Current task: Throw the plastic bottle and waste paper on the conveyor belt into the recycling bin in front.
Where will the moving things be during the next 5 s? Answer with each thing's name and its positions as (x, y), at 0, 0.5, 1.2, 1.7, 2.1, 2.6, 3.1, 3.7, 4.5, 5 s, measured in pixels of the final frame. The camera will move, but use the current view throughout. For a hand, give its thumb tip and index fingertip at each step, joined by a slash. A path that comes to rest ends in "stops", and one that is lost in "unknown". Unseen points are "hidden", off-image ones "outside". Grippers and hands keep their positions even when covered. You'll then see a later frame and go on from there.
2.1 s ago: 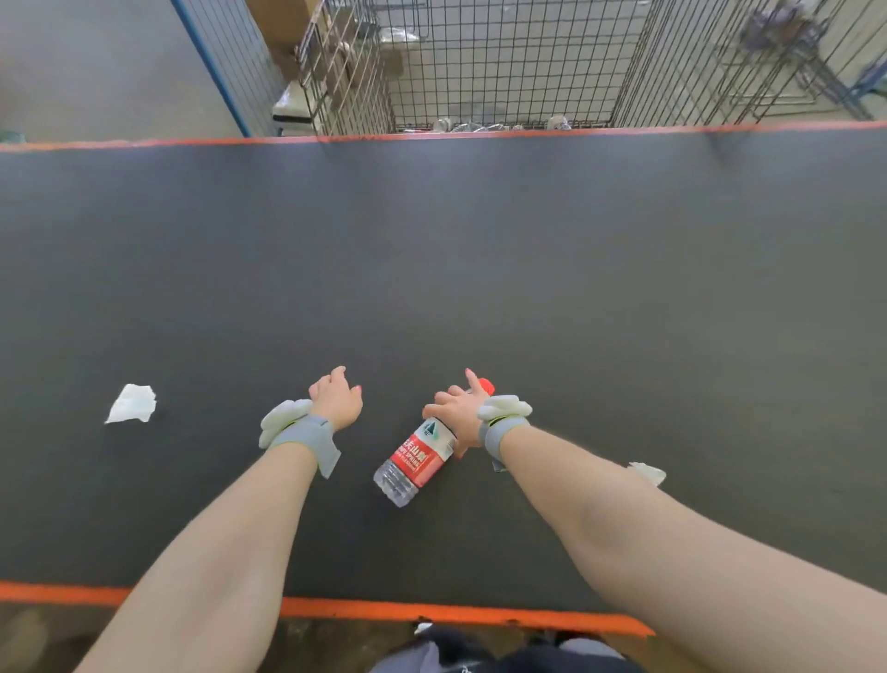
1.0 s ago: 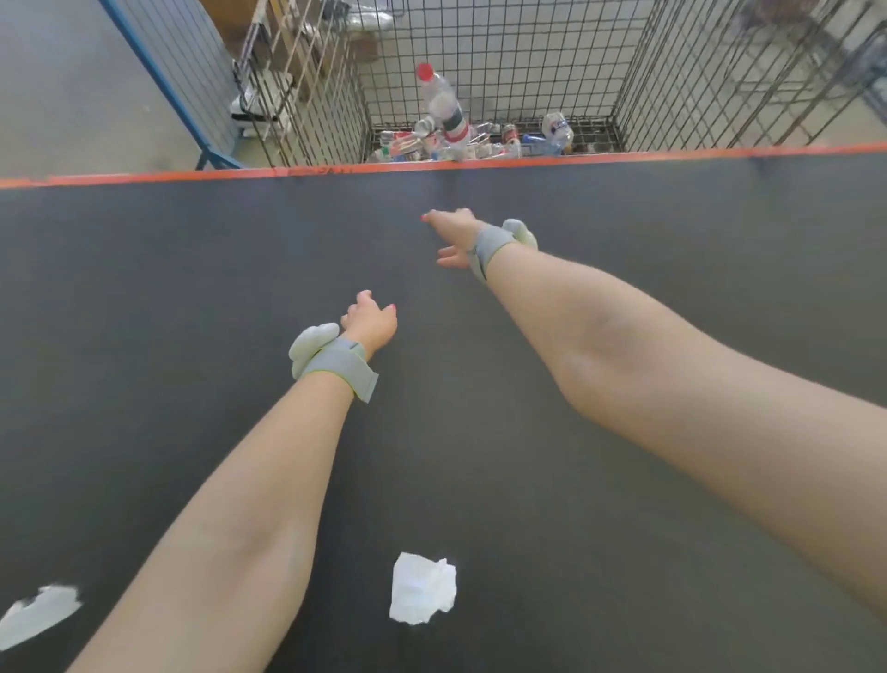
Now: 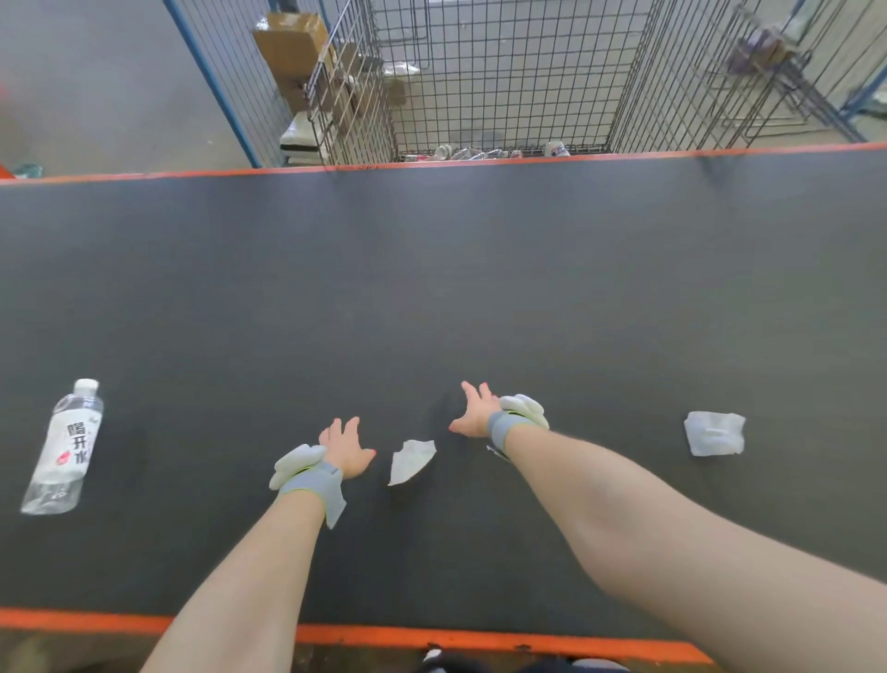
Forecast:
clear bottle with white label and white cap: (65, 450) (65, 450) (387, 341) (418, 112) hidden hidden hidden hidden hidden hidden
small clear bottle with red neck ring: hidden hidden hidden hidden hidden (68, 446) (68, 446) (280, 438) (430, 254) (460, 127)
left hand: (370, 449)/(350, 417) (320, 452)/(287, 410) (406, 351)/(361, 319) (428, 133)/(398, 147) (411, 256)/(378, 252) (399, 406)/(371, 383) (358, 413)/(326, 384) (326, 471)/(308, 417) (440, 283)/(424, 261) (433, 229)/(405, 186)
right hand: (452, 428)/(466, 383) (440, 444)/(445, 393) (456, 348)/(463, 311) (469, 137)/(491, 124) (435, 246)/(457, 224) (484, 433)/(503, 393) (422, 406)/(436, 361) (389, 433)/(390, 382) (480, 286)/(489, 256) (462, 204)/(473, 176)

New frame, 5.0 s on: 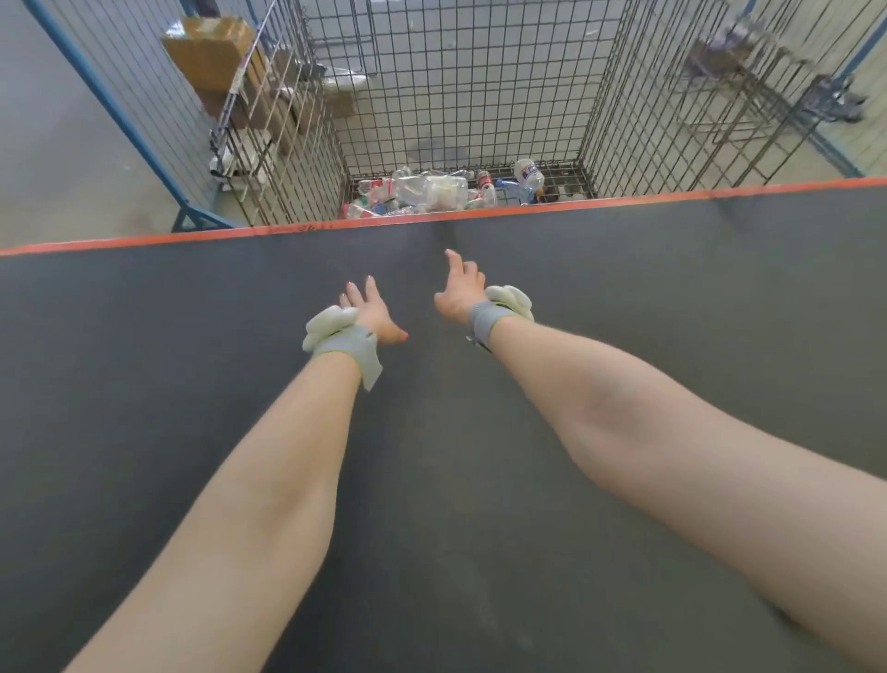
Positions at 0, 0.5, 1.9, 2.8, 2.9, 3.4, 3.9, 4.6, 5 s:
orange-label bottle with red cap: hidden outside outside (421, 194) (421, 197) hidden hidden hidden hidden
left hand: (404, 335)/(360, 275) (387, 516)/(340, 455) outside/(211, 644) (357, 368)/(331, 344) (354, 389)/(328, 362) outside/(331, 612) outside/(259, 635) outside/(264, 642) outside/(297, 662)
right hand: (441, 295)/(452, 253) (448, 432)/(453, 368) outside/(375, 621) (406, 198)/(460, 209) (394, 267)/(444, 255) (446, 642)/(464, 548) (450, 644)/(458, 548) (441, 650)/(432, 568) outside/(420, 592)

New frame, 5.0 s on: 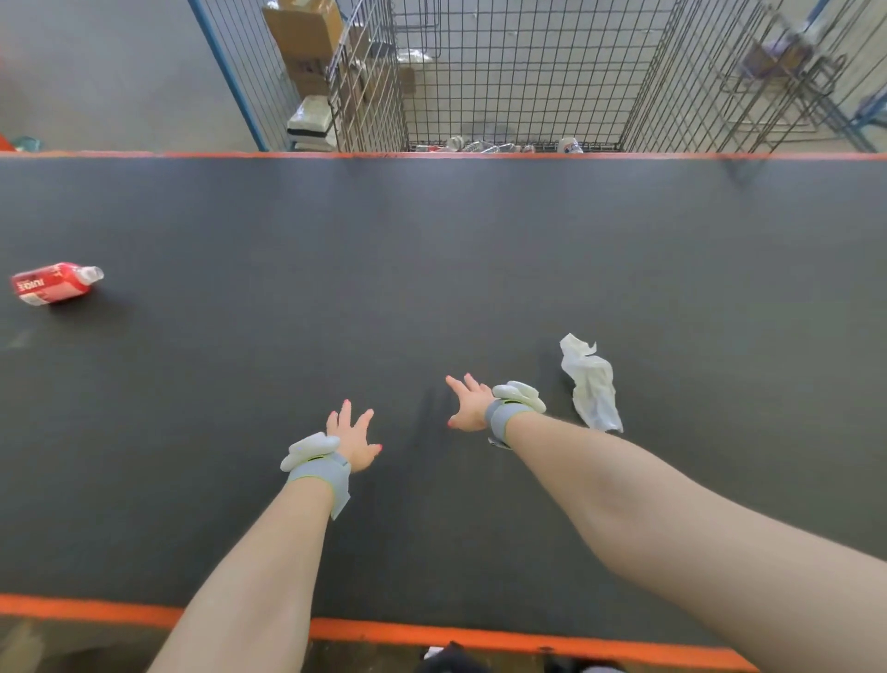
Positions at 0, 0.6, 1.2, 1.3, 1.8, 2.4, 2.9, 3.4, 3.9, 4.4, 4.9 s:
small red juice bottle: (54, 283) (54, 283) (54, 283) (54, 283) (467, 237) (494, 110) hidden hidden hidden hidden hidden
yellow and red tea bottle: hidden hidden hidden hidden hidden hidden (155, 382) (155, 382) (281, 417) (396, 375) (441, 190)
left hand: (376, 442)/(366, 407) (337, 432)/(314, 392) (329, 395)/(304, 352) (347, 377)/(324, 334) (447, 288)/(442, 254) (480, 188)/(444, 190) (435, 351)/(412, 326) (371, 385)/(345, 359) (311, 446)/(295, 401) (409, 380)/(354, 336) (443, 176)/(431, 192)
right hand: (453, 422)/(451, 378) (437, 398)/(433, 351) (433, 383)/(432, 339) (444, 371)/(442, 329) (514, 291)/(522, 262) (490, 200)/(509, 176) (484, 345)/(497, 313) (458, 391)/(472, 349) (415, 421)/(423, 375) (459, 370)/(467, 327) (493, 234)/(506, 202)

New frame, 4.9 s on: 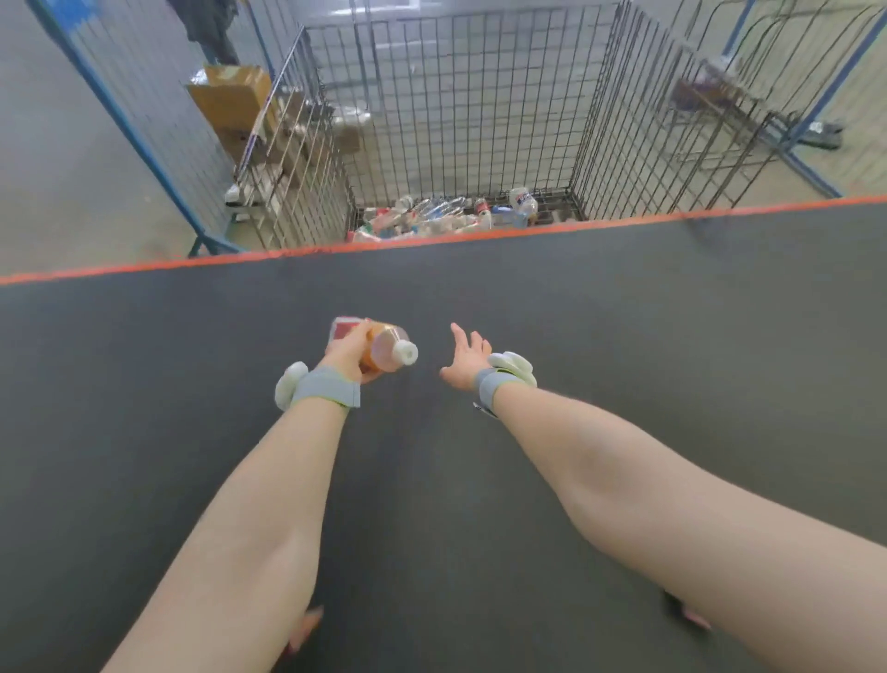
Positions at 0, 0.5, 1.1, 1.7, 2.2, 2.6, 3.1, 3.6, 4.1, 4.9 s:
yellow and red tea bottle: (371, 344) (389, 229) hidden hidden hidden hidden hidden hidden hidden hidden
green-capped water bottle: hidden hidden hidden hidden hidden outside outside outside (328, 650) (384, 231)
left hand: (374, 316)/(363, 328) (380, 390)/(338, 391) (355, 652)/(320, 593) outside/(307, 647) outside/(319, 614) outside/(303, 651) outside outside (356, 634)/(321, 586) (379, 366)/(340, 362)
right hand: (447, 370)/(458, 324) (428, 367)/(440, 320) (463, 623)/(476, 546) (431, 656)/(440, 568) outside/(402, 607) (493, 621)/(488, 591) (447, 643)/(429, 564) outside/(351, 592) (429, 553)/(421, 483) (414, 347)/(426, 303)

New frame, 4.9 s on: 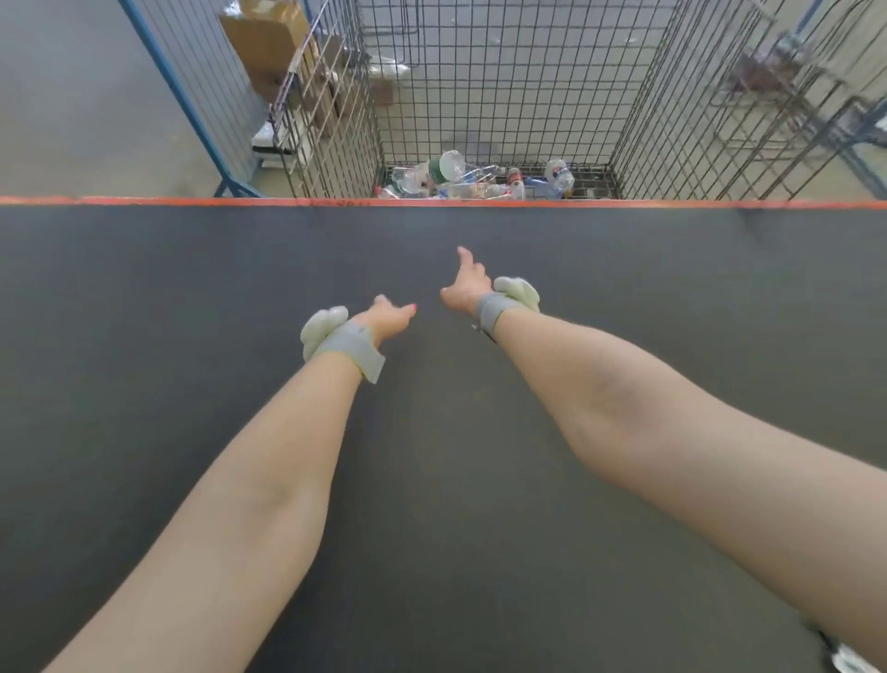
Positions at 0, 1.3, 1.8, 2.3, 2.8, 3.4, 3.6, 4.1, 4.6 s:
clear bottle with white cap and red label: hidden outside outside outside outside (412, 395) (429, 224) hidden hidden
left hand: (413, 306)/(375, 300) (238, 608)/(209, 566) (245, 581)/(199, 539) outside/(105, 626) (227, 662)/(169, 600) (409, 370)/(362, 367) (424, 215)/(381, 229) (387, 358)/(345, 351) (286, 592)/(234, 536)
right hand: (448, 292)/(464, 251) (358, 616)/(362, 542) (404, 537)/(397, 494) (387, 570)/(371, 507) (394, 566)/(372, 507) (488, 397)/(487, 350) (469, 255)/(499, 222) (466, 344)/(481, 309) (397, 559)/(422, 487)

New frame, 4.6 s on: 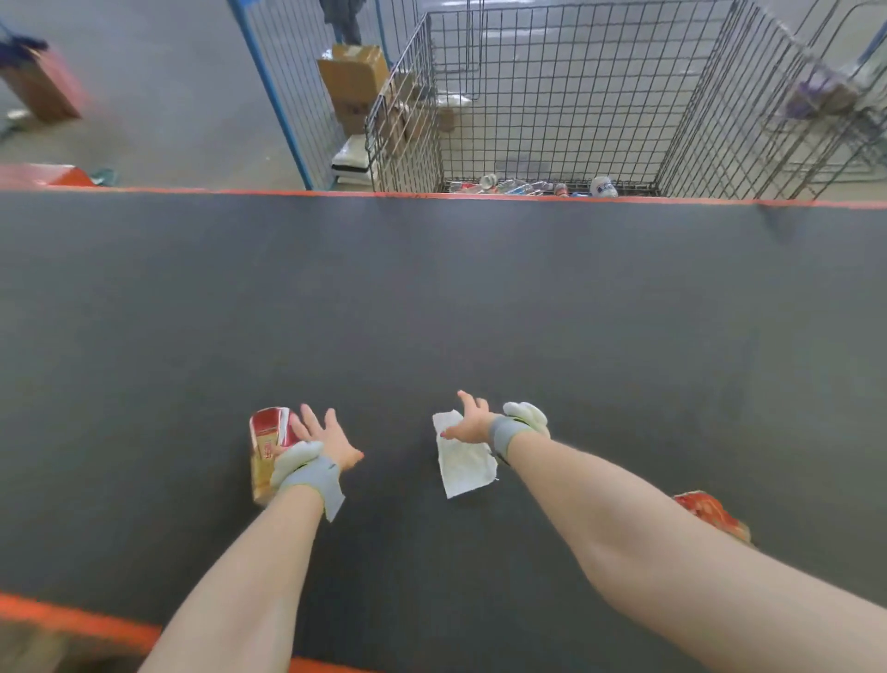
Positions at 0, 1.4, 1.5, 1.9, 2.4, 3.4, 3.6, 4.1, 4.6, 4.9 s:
yellow and red tea bottle: (270, 455) (523, 172) (523, 153) hidden hidden hidden hidden hidden hidden hidden
crumpled white tissue: hidden hidden hidden hidden (92, 443) (320, 481) (366, 462) (397, 438) (495, 424) (495, 424)
translucent disposable glove: hidden hidden hidden hidden hidden (57, 535) (57, 535) (263, 476) (359, 425) (411, 417)
left hand: (358, 448)/(323, 407) (445, 278)/(432, 261) (451, 280)/(436, 263) (415, 373)/(400, 328) (388, 499)/(380, 451) (256, 498)/(240, 465) (230, 530)/(199, 482) (287, 476)/(292, 459) (313, 456)/(284, 418) (258, 480)/(206, 437)
right hand: (442, 434)/(464, 392) (495, 169)/(548, 170) (489, 170)/(542, 159) (460, 356)/(478, 309) (493, 487)/(513, 426) (326, 500)/(328, 453) (367, 500)/(362, 450) (417, 457)/(402, 412) (369, 433)/(369, 391) (360, 455)/(352, 406)

